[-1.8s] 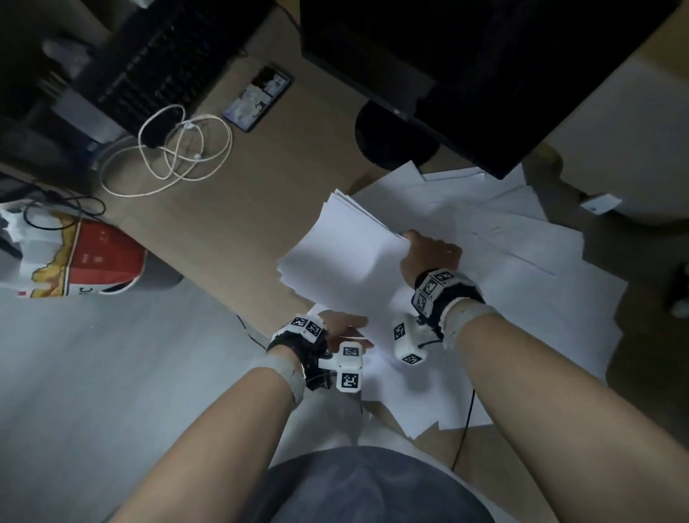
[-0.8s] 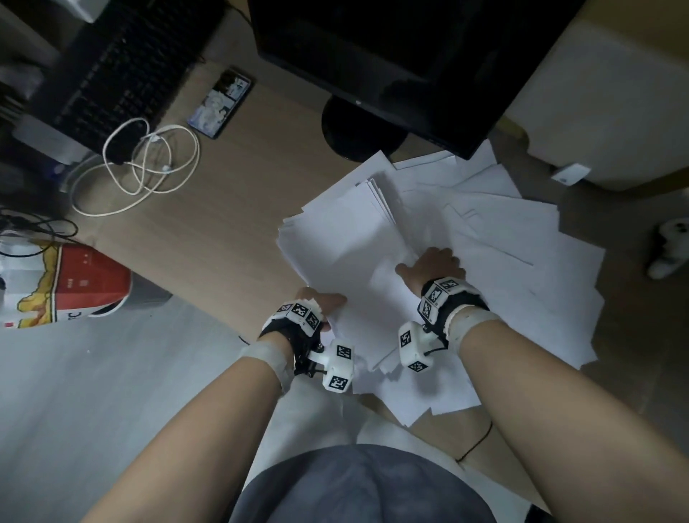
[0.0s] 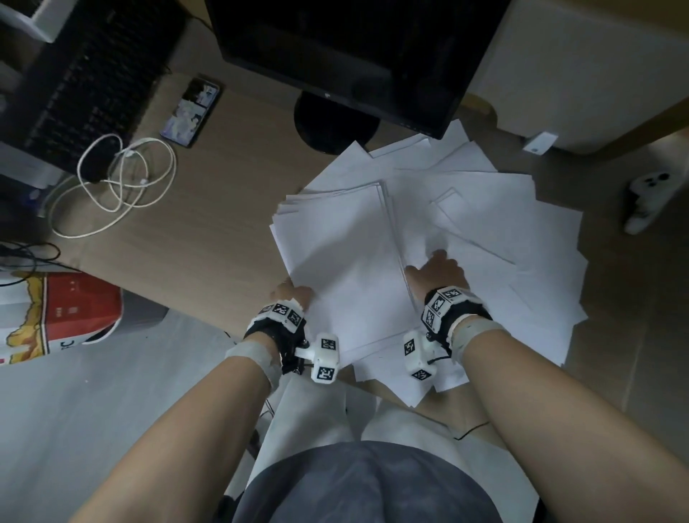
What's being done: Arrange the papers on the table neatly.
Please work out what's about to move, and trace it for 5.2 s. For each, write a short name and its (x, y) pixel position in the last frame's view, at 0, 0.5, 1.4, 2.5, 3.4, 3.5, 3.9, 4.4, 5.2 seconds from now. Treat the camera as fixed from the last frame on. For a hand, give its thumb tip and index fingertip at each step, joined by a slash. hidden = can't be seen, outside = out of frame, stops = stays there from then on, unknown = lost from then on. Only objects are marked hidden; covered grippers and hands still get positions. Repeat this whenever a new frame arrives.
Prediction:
stack of white paper sheets: (347, 270) (332, 265) (375, 198) (446, 192) (402, 286) (408, 284) (406, 282) (390, 281) (440, 288)
left hand: (311, 290)/(298, 291) (317, 268)/(287, 276) (337, 257)/(331, 248) (393, 230)/(390, 215) (372, 290)/(363, 285) (377, 293)/(372, 295) (385, 315)/(369, 307) (393, 317)/(386, 330) (401, 274)/(382, 268)
right hand: (413, 271)/(432, 268) (361, 277)/(398, 271) (441, 259)/(443, 252) (475, 244)/(482, 237) (440, 305)/(442, 308) (450, 296)/(449, 301) (459, 307)/(461, 299) (440, 270)/(449, 248) (477, 303)/(485, 303)

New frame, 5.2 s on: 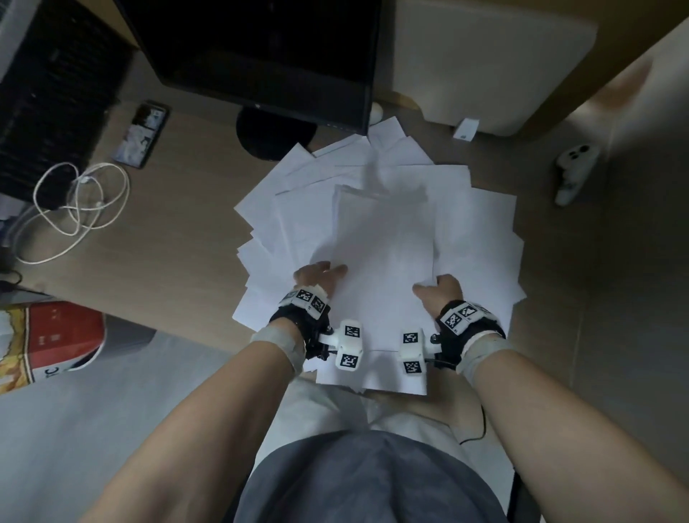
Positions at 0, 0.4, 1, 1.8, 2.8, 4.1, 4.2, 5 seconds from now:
stack of white paper sheets: (380, 275) (381, 274) (370, 288) (324, 246) (323, 263) (378, 220) (369, 217) (358, 177)
left hand: (339, 264)/(325, 262) (346, 267)/(329, 264) (337, 288)/(315, 275) (308, 247)/(284, 247) (285, 282)/(287, 276) (344, 228)/(322, 212) (334, 234)/(311, 193) (307, 195)/(299, 171)
right hand: (416, 285)/(427, 285) (416, 278)/(426, 283) (385, 295)/(403, 304) (354, 250)/(390, 234) (359, 281)/(375, 278) (403, 242)/(416, 232) (402, 240)/(408, 224) (410, 217)/(425, 184)

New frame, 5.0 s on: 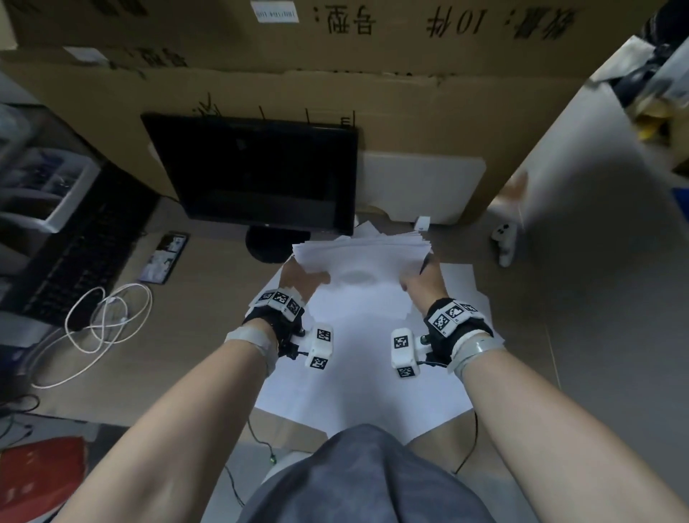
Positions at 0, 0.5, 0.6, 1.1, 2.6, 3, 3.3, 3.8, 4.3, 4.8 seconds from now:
stack of white paper sheets: (362, 261) (362, 255) (361, 254) (371, 258) (391, 333) (411, 368) (411, 366) (326, 351) (323, 335) (369, 289)
left hand: (327, 278)/(318, 263) (326, 277)/(322, 259) (327, 276)/(322, 259) (334, 232)/(325, 246) (371, 328)/(360, 339) (407, 376)/(384, 382) (398, 377)/(388, 393) (335, 378)/(329, 381) (306, 344)/(298, 353) (342, 273)/(333, 292)
right hand: (404, 283)/(409, 260) (395, 225)/(409, 235) (398, 224)/(411, 234) (414, 234)/(416, 244) (407, 324)/(421, 330) (434, 360)/(450, 347) (439, 365)/(449, 347) (363, 320)/(348, 314) (349, 334)/(364, 324) (416, 293)/(410, 313)

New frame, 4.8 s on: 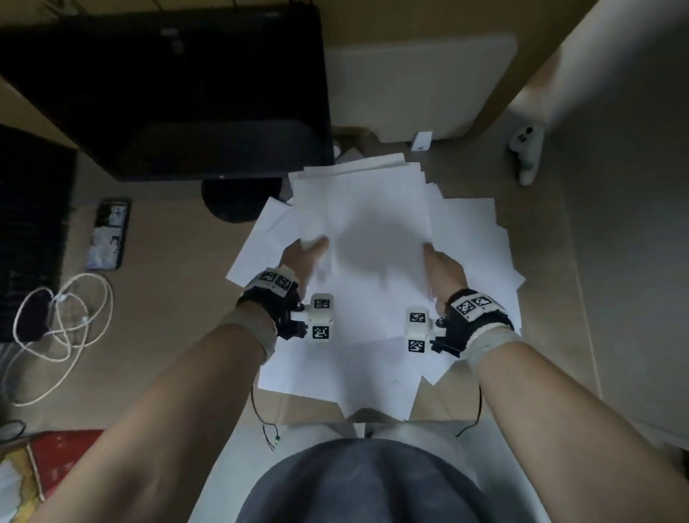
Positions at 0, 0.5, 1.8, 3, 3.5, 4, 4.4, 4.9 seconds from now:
stack of white paper sheets: (364, 248) (399, 236) (395, 254) (385, 249) (379, 228) (370, 237) (414, 309) (460, 277)
left hand: (328, 236)/(320, 256) (374, 209)/(362, 206) (352, 273)/(341, 259) (341, 270)/(320, 250) (351, 258)/(326, 249) (352, 261)/(337, 255) (382, 319)/(371, 310) (429, 289)/(404, 275)
right hand: (423, 245)/(417, 268) (418, 266)/(428, 283) (428, 276)/(434, 271) (431, 249)/(455, 221) (424, 245)/(429, 229) (407, 249)/(408, 246) (450, 309)/(470, 307) (499, 275)/(501, 267)

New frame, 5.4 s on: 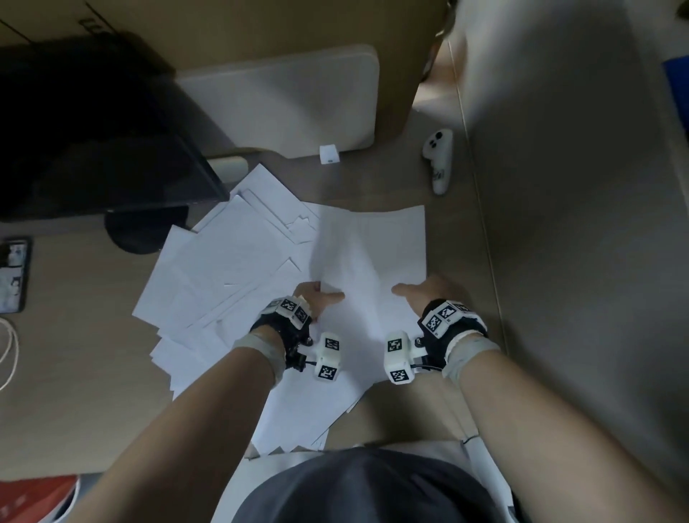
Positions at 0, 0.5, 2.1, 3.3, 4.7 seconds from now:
stack of white paper sheets: (371, 286) (337, 275) (25, 332) (306, 334) (302, 388)
left hand: (348, 293)/(332, 293) (295, 297)/(291, 295) (40, 359)/(45, 351) (259, 340)/(262, 320) (255, 376)/(258, 352)
right hand: (397, 289)/(417, 286) (379, 273)/(384, 277) (28, 344)/(28, 334) (342, 350)/(364, 338) (315, 424)/(337, 422)

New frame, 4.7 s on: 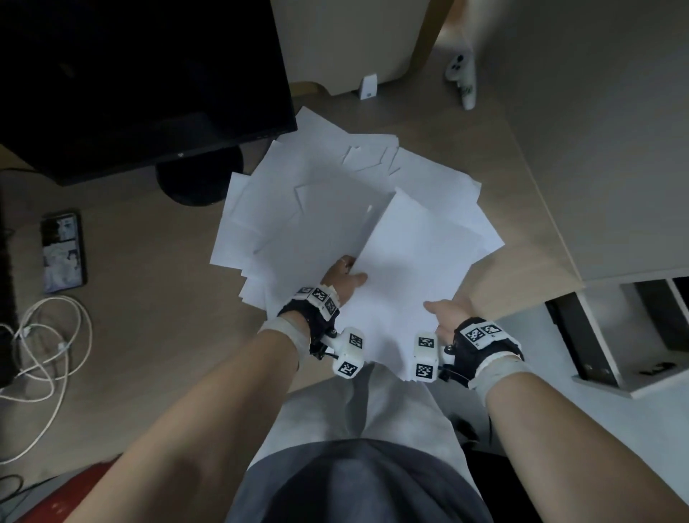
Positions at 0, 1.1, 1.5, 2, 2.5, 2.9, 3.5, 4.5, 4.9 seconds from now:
stack of white paper sheets: (404, 283) (350, 296) (382, 269) (378, 292) (375, 258) (331, 246) (346, 247) (396, 242) (402, 221)
left hand: (364, 276)/(353, 263) (334, 307)/(321, 308) (343, 261)/(331, 254) (355, 267)/(347, 257) (340, 248)/(337, 245) (310, 262)/(301, 262) (326, 251)/(310, 268) (375, 222)/(352, 216) (369, 206)/(345, 210)
right hand: (424, 309)/(437, 311) (370, 281)/(372, 276) (401, 284)/(412, 288) (387, 318)/(390, 329) (390, 279)/(409, 296) (374, 242)/(378, 232) (373, 239)/(393, 240) (404, 254)/(413, 267) (412, 230)/(440, 233)

